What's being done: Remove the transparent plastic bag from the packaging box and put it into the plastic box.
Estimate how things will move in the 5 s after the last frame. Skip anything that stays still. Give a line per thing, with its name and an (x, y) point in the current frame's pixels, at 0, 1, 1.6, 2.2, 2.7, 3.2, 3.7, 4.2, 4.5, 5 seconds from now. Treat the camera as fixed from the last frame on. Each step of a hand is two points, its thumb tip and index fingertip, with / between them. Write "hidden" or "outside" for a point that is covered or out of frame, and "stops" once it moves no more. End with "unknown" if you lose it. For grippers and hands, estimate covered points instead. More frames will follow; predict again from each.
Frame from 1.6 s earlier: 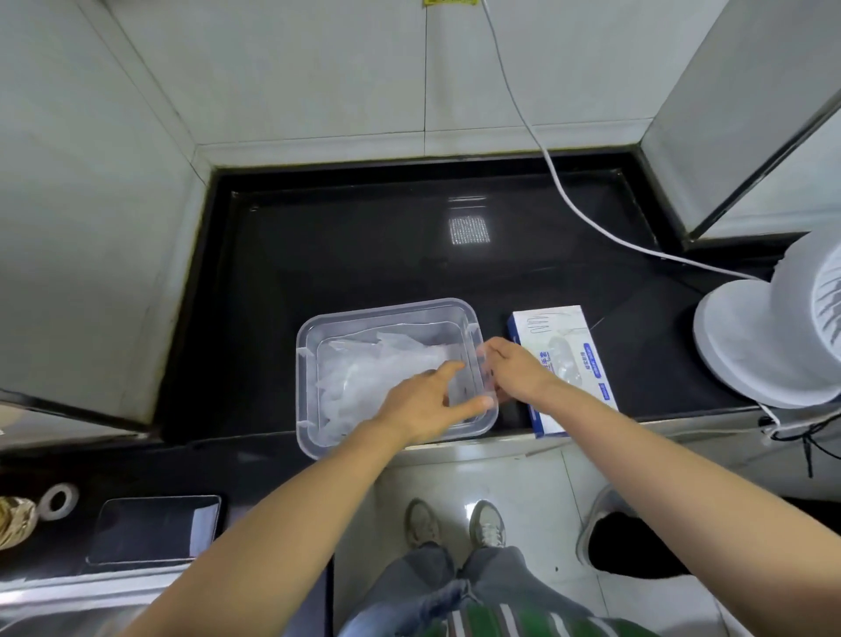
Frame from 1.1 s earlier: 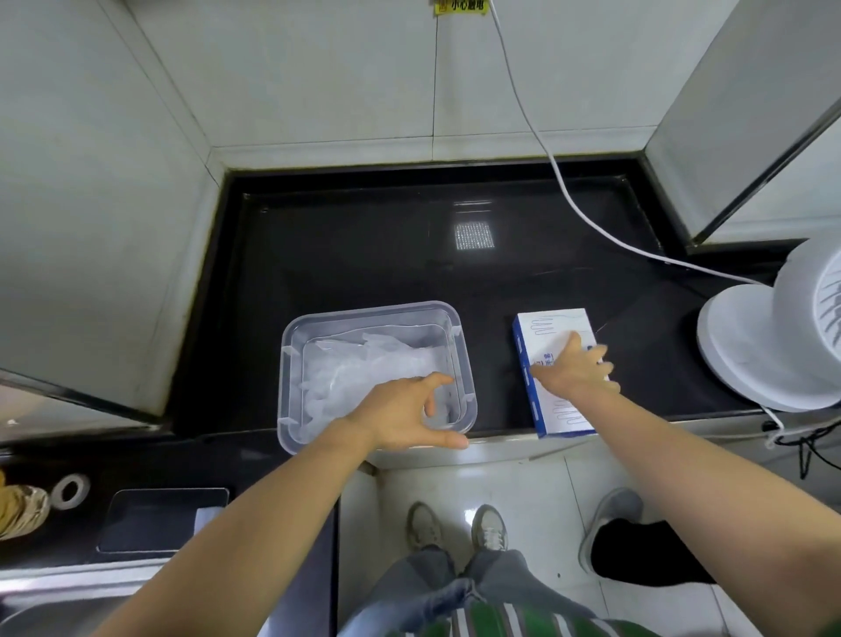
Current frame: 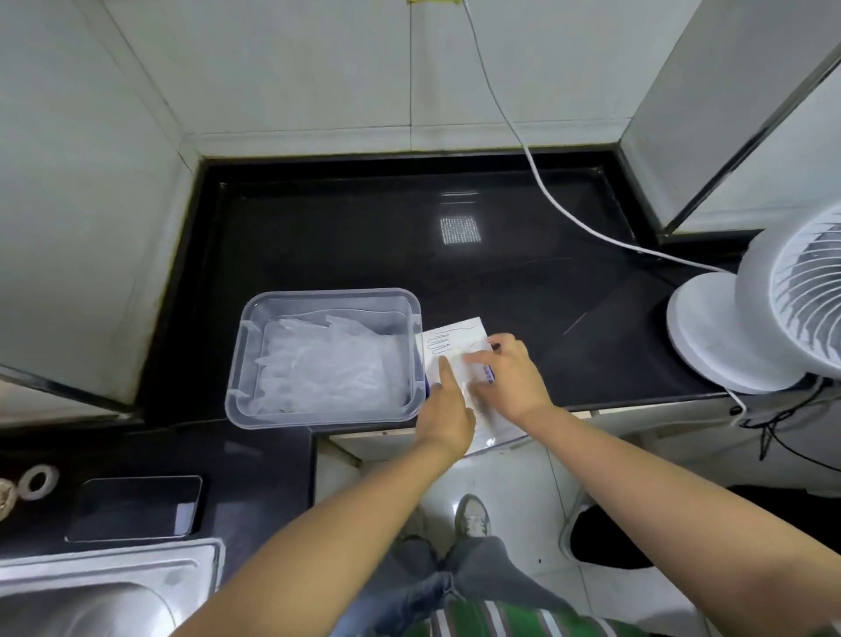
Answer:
transparent plastic glove: (469, 373) (464, 334) (450, 311) (383, 341) (365, 356) (355, 327) (336, 339) (333, 352) (348, 349) (339, 366)
left hand: (462, 403)/(438, 352) (474, 409)/(445, 363) (441, 286)/(440, 310) (369, 293)/(364, 304) (342, 310)/(364, 312) (304, 300)/(334, 322) (308, 321)/(309, 334) (318, 346)/(309, 341) (336, 330)/(340, 314) (336, 383)/(326, 349)
right hand: (474, 381)/(465, 357) (499, 301)/(492, 306) (447, 313)/(463, 323) (391, 339)/(412, 336) (376, 316)/(365, 324) (397, 298)/(403, 306) (390, 324)/(390, 322) (363, 369)/(351, 352) (370, 380)/(363, 380) (348, 360)/(342, 349)

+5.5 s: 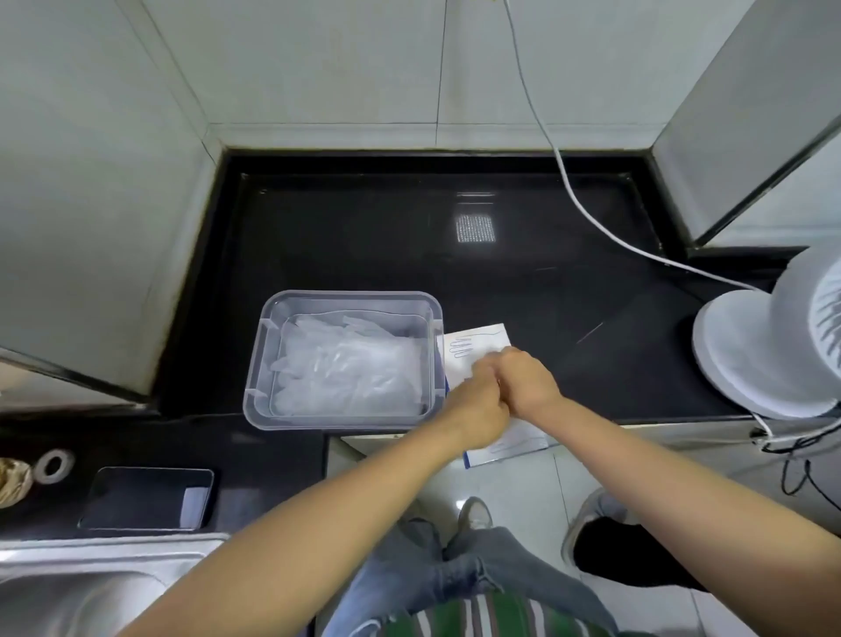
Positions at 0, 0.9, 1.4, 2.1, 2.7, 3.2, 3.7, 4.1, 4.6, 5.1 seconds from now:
transparent plastic glove: hidden (490, 374) (508, 339) (477, 325) (379, 335) (346, 346) (342, 362) (353, 360) (334, 362) hidden
left hand: (493, 396)/(487, 371) (491, 415)/(458, 359) (502, 410)/(469, 370) (437, 300)/(450, 315) (320, 295)/(341, 321) (317, 324)/(319, 318) (359, 354)/(364, 335) (370, 418)/(361, 348) (416, 319)/(415, 335) (495, 413)/(471, 372)
right hand: (492, 380)/(485, 386) (491, 366)/(503, 374) (528, 295)/(535, 307) (519, 291)/(485, 300) (424, 313)/(427, 327) (369, 343)/(356, 340) (381, 403)/(371, 363) (381, 403)/(386, 378) (478, 327)/(470, 337) (504, 376)/(504, 385)

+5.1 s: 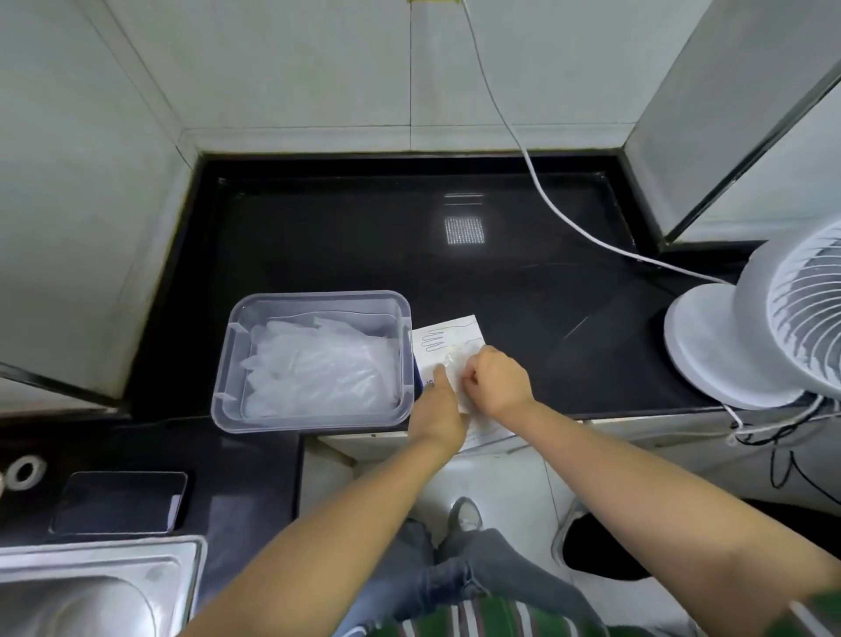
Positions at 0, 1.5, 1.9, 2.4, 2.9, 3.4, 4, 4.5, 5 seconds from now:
transparent plastic glove: (461, 363) (480, 322) (444, 295) (377, 331) (331, 331) (314, 347) (324, 367) (324, 365) (331, 364)
left hand: (467, 410)/(445, 370) (478, 320)/(471, 325) (427, 312)/(446, 315) (331, 284)/(362, 319) (310, 307)/(325, 320) (298, 316)/(304, 319) (302, 349)/(310, 355) (327, 352)/(336, 339) (328, 389)/(331, 364)
right hand: (477, 373)/(477, 382) (468, 331)/(471, 328) (484, 300)/(464, 303) (416, 297)/(411, 300) (365, 297)/(349, 294) (362, 312)/(348, 316) (347, 328)/(333, 295) (353, 383)/(346, 355) (352, 381)/(365, 351)

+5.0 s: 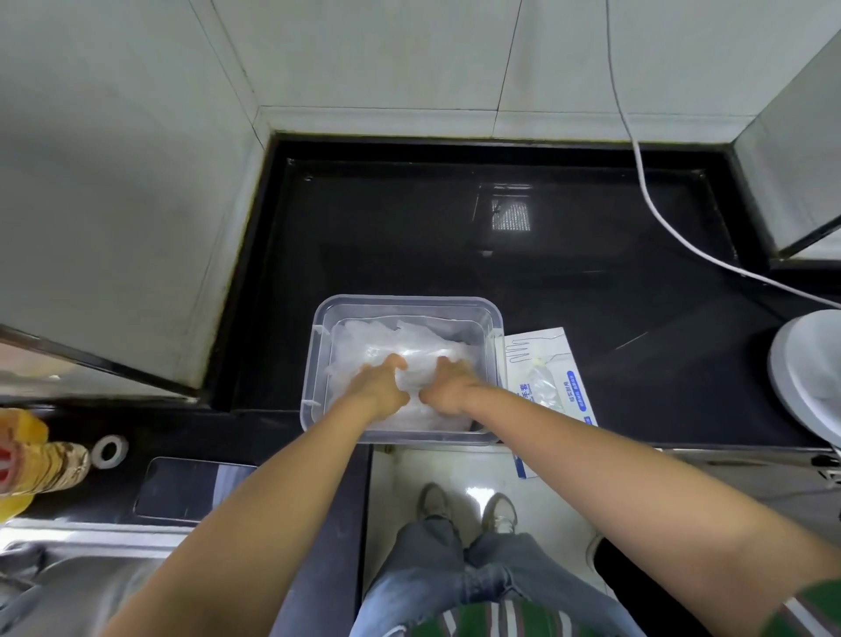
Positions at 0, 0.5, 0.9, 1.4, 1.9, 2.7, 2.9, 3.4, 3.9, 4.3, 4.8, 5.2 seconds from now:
transparent plastic glove: hidden hidden hidden (564, 392) (596, 368) (576, 374) (524, 386) (446, 385) (408, 366) (401, 367) stops
left hand: (401, 394)/(402, 367) (518, 335)/(522, 343) (546, 405)/(538, 382) (548, 416)/(531, 375) (553, 417)/(530, 376) (540, 330)/(570, 333) (507, 332)/(533, 340) (433, 346)/(435, 360) (358, 321)/(366, 324) (369, 349)/(370, 325) (419, 378)/(414, 366) (395, 390)/(383, 353)
right hand: (427, 389)/(438, 356) (546, 362)/(539, 369) (558, 393)/(551, 390) (571, 376)/(561, 385) (607, 320)/(608, 341) (597, 307)/(564, 312) (554, 319)/(520, 325) (486, 315)/(476, 313) (458, 328)/(458, 302) (426, 359)/(414, 343) (431, 388)/(427, 358) (422, 384)/(425, 356)

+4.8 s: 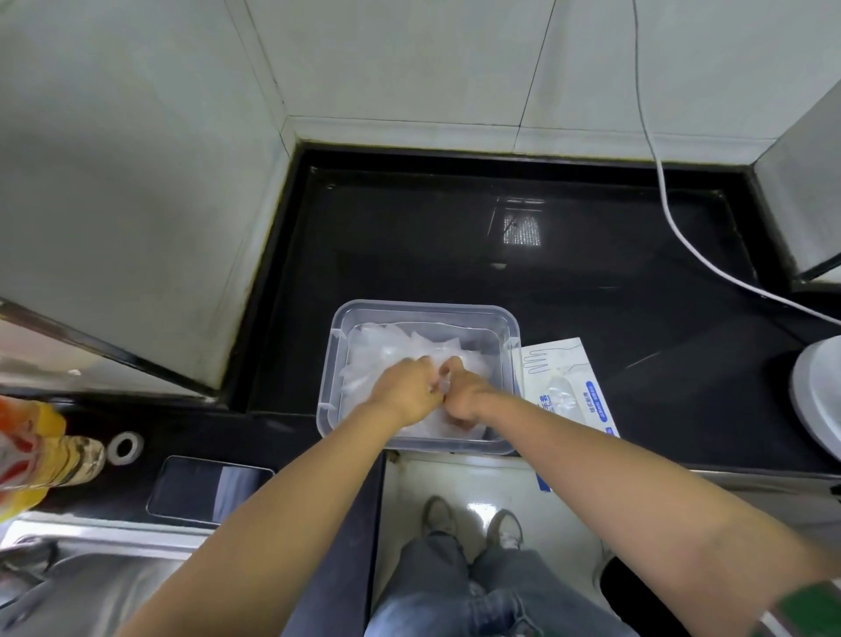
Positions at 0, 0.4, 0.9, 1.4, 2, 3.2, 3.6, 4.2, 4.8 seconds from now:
transparent plastic glove: hidden hidden hidden (571, 392) (573, 391) (611, 375) (546, 368) (465, 377) (423, 361)
left hand: (436, 387)/(431, 375) (411, 398)/(399, 361) (507, 347)/(510, 365) (566, 439)/(544, 395) (568, 430)/(542, 383) (618, 340)/(612, 357) (536, 350)/(542, 336) (447, 355)/(451, 347) (388, 326)/(392, 338)
right hand: (447, 397)/(443, 367) (438, 392)/(442, 365) (561, 402)/(556, 386) (574, 405)/(564, 412) (561, 397)/(579, 409) (605, 357)/(599, 327) (589, 328)/(578, 326) (487, 343)/(480, 349) (466, 342)/(450, 336)

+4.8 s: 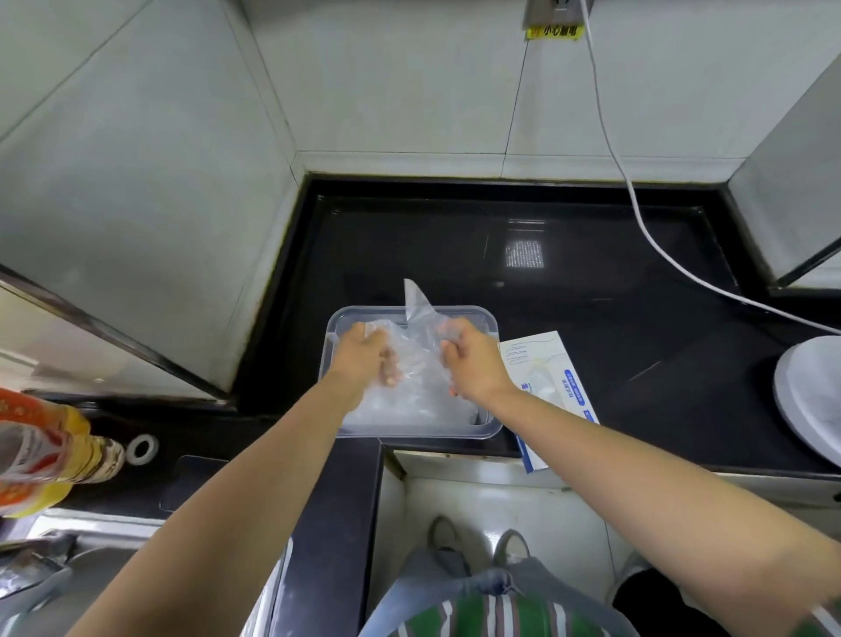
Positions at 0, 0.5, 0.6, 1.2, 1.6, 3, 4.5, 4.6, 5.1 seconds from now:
transparent plastic glove: (414, 361) (412, 378) (410, 375) (411, 376) (411, 376) (408, 382) hidden hidden hidden
transparent plastic glove: hidden hidden hidden hidden hidden (556, 382) (505, 349) (485, 351) (420, 354)
left hand: (382, 330)/(387, 342) (401, 350)/(388, 363) (397, 343)/(388, 367) (399, 404)/(395, 367) (389, 406)/(383, 368) (561, 438)/(531, 377) (486, 324)/(493, 326) (460, 322)/(459, 336) (407, 318)/(412, 315)
right hand: (454, 344)/(440, 339) (432, 342)/(419, 336) (433, 379)/(422, 362) (443, 402)/(428, 361) (433, 387)/(432, 356) (554, 397)/(568, 397) (529, 321)/(510, 322) (525, 317)/(521, 320) (449, 314)/(452, 331)

